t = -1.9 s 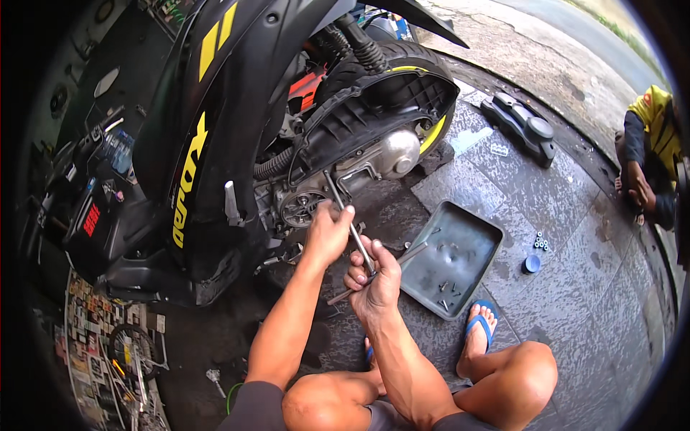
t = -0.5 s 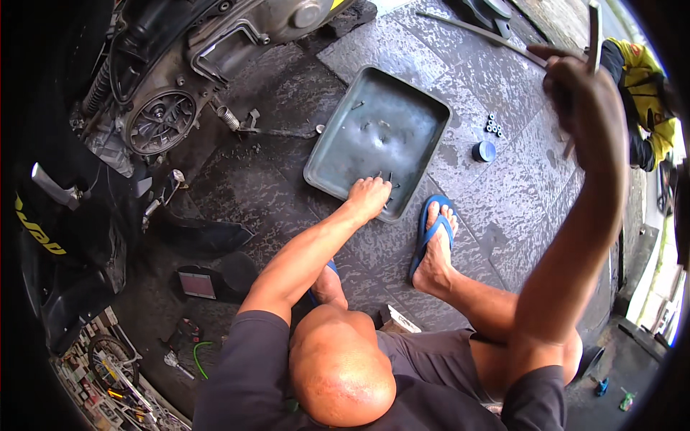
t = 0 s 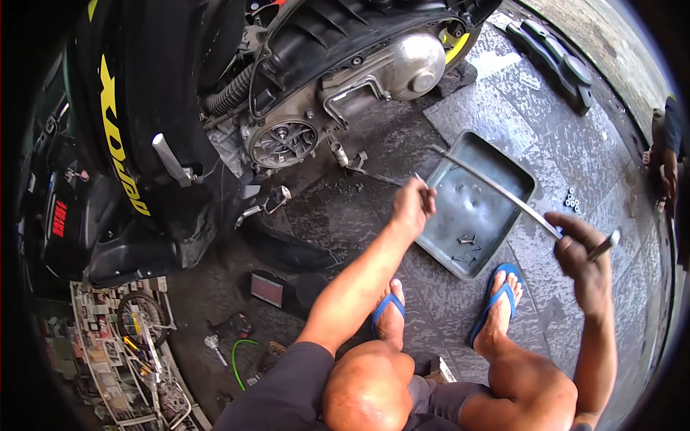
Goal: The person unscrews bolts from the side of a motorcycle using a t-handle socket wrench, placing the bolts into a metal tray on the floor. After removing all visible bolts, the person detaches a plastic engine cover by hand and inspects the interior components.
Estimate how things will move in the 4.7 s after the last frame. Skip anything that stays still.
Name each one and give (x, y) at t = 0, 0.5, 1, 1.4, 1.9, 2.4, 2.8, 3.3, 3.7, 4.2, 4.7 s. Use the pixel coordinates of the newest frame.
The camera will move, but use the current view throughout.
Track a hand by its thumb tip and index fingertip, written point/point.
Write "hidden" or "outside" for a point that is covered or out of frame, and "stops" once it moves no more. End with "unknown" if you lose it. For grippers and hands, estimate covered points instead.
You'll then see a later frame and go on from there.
metal T-handle socket wrench: (515, 200) (448, 220) (440, 175) (419, 147) (417, 141) (434, 134) (457, 121) (472, 116) (470, 109) (490, 100) (487, 108)
small metal bolt: (417, 177) (393, 136) (392, 66) (369, 48) (376, 48) hidden hidden hidden hidden hidden hidden
left hand: (427, 182)/(430, 188) (399, 138)/(401, 143) (390, 76)/(399, 81) (367, 59)/(377, 64) (375, 62)/(387, 67) (485, 163)/(492, 196) (493, 152)/(500, 180) (492, 139)/(500, 163) (487, 135)/(496, 162) (492, 110)/(502, 138) (480, 114)/(491, 139)
right hand: (566, 240)/(554, 222) (518, 269)/(512, 244) (509, 249)/(517, 214) (490, 217)/(487, 181) (484, 212)/(485, 179) (464, 268)/(462, 248) (490, 283)/(483, 274) (461, 294)/(452, 282) (485, 261)/(481, 213) (489, 285)/(478, 279) (521, 242)/(518, 205)

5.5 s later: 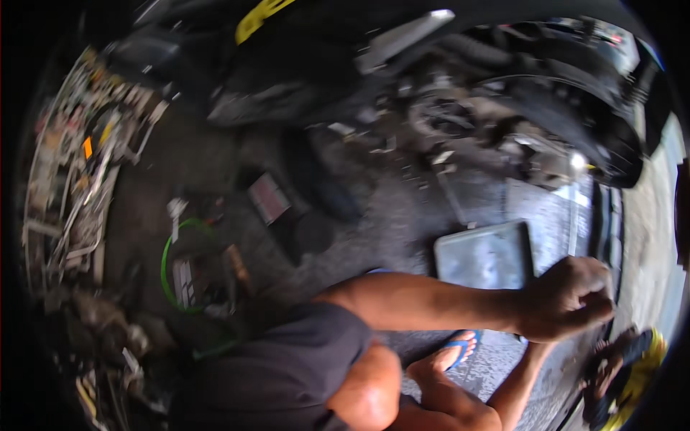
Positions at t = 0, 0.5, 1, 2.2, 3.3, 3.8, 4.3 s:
round black foam filter: (313, 233) (313, 233) (291, 229) (437, 119) (454, 126) (465, 125) (449, 125)
left hand: (596, 314)/(587, 301) (323, 241)/(310, 227) (300, 229)/(294, 223) (419, 119)/(409, 121) (324, 168)/(303, 167) (325, 309)/(324, 310) (404, 180)/(412, 181)
right hand: (563, 292)/(558, 287) (477, 392)/(473, 392) (462, 388)/(462, 389) (462, 135)/(481, 133) (474, 127)/(492, 133) (496, 132)/(511, 125) (467, 127)/(484, 134)

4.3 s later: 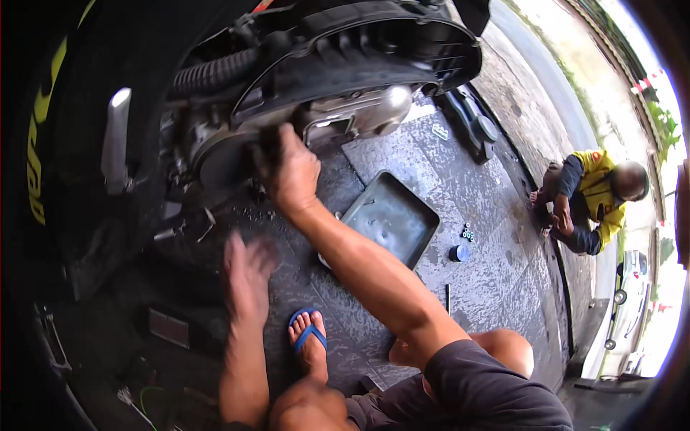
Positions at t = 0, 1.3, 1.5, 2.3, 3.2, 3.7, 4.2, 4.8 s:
round black foam filter: (230, 165) (216, 165) (217, 165) (189, 184) (203, 176) (201, 166) (220, 179) (318, 300)
dark gray plastic engine cover: (470, 123) (470, 123) (470, 123) (467, 113) (480, 164) (447, 271) (427, 281) (406, 283)
left hand: (234, 243)/(246, 230) (181, 151)/(202, 181) (189, 152)/(214, 186) (162, 168)/(196, 185) (171, 159)/(209, 187) (180, 153)/(204, 189) (189, 165)/(210, 163) (309, 282)/(315, 274)
right hand: (255, 145)/(276, 137) (342, 208)/(340, 203) (431, 191)/(434, 191) (488, 149)/(465, 150) (528, 215)/(519, 208) (517, 269)/(501, 262) (478, 338)/(460, 340) (457, 326)/(441, 331)

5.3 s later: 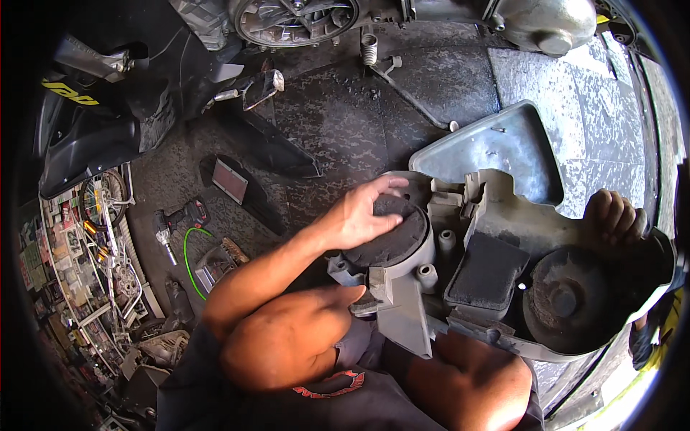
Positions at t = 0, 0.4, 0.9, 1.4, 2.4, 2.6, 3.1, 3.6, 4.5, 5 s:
round black foam filter: (386, 232) (388, 230) (392, 232) (369, 194) (364, 160) (400, 173) (398, 182) (401, 183) (395, 184) (403, 182)
dark gray plastic engine cover: (480, 267) (484, 267) (484, 270) hidden (207, 201) (341, 188) (245, 197) (261, 183) (272, 182) (441, 191)
left hand: (397, 217)/(405, 189) (394, 219)/(398, 196) (395, 226)/(411, 186) (313, 158)/(347, 145) (315, 150)/(330, 112) (350, 168)/(363, 140) (365, 177)/(361, 141) (369, 174)/(363, 142) (367, 171)/(379, 161) (348, 160)/(369, 150)
right hand: (515, 317)/(498, 311) (520, 311)/(502, 308) (534, 297)/(514, 297) (592, 224)/(572, 224) (572, 175)/(542, 149) (578, 201)/(561, 179) (434, 184)/(445, 169) (436, 178)/(441, 180) (405, 198)/(416, 156) (567, 205)/(561, 201)

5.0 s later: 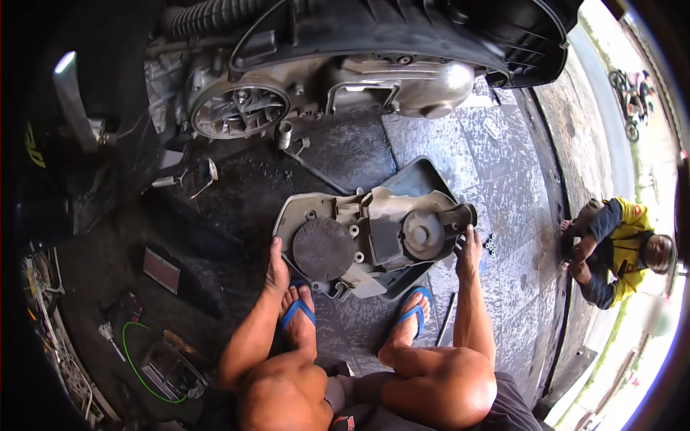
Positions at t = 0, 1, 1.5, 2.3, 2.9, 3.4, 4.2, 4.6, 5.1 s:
round black foam filter: (323, 249) (278, 182) (279, 172) hidden hidden (272, 149) hidden hidden hidden
dark gray plastic engine cover: (373, 242) (352, 181) (351, 174) (346, 126) (344, 164) (349, 162) (359, 155) (355, 140) (343, 128)
left hand: (273, 238)/(288, 227) (204, 193)/(233, 160) (208, 185)/(241, 154) (192, 144)/(236, 127) (204, 183)/(235, 149) (225, 189)/(256, 150) (255, 167)/(289, 139) (253, 162)/(293, 131) (257, 172)/(305, 136)
right hand: (471, 226)/(466, 225) (501, 129)/(478, 123) (499, 122)/(476, 120) (485, 75)/(462, 88) (484, 99)/(465, 98) (489, 114)/(472, 106) (495, 105)/(475, 101) (494, 101)/(474, 98) (483, 76)/(488, 59)

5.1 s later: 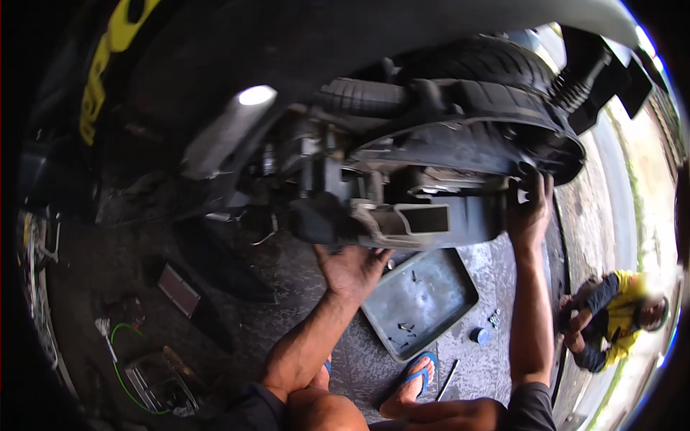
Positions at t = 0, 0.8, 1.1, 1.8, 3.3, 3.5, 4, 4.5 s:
dark gray plastic engine cover: (401, 213) (395, 195) (379, 195) (413, 198) (426, 189) (413, 187) (410, 193) (424, 191)
left hand: (313, 233)/(363, 210) (331, 243)/(372, 211) (354, 226)/(367, 203) (328, 230)/(362, 210) (349, 214)/(301, 127) (347, 204)/(296, 118) (361, 208)/(310, 117) (375, 219)/(320, 125)
right hand: (516, 182)/(522, 169) (533, 156)/(530, 140) (531, 154)/(530, 137) (517, 234)/(523, 223) (395, 244)/(428, 216) (376, 266)/(386, 249) (423, 319)/(425, 314) (366, 241)/(409, 210)

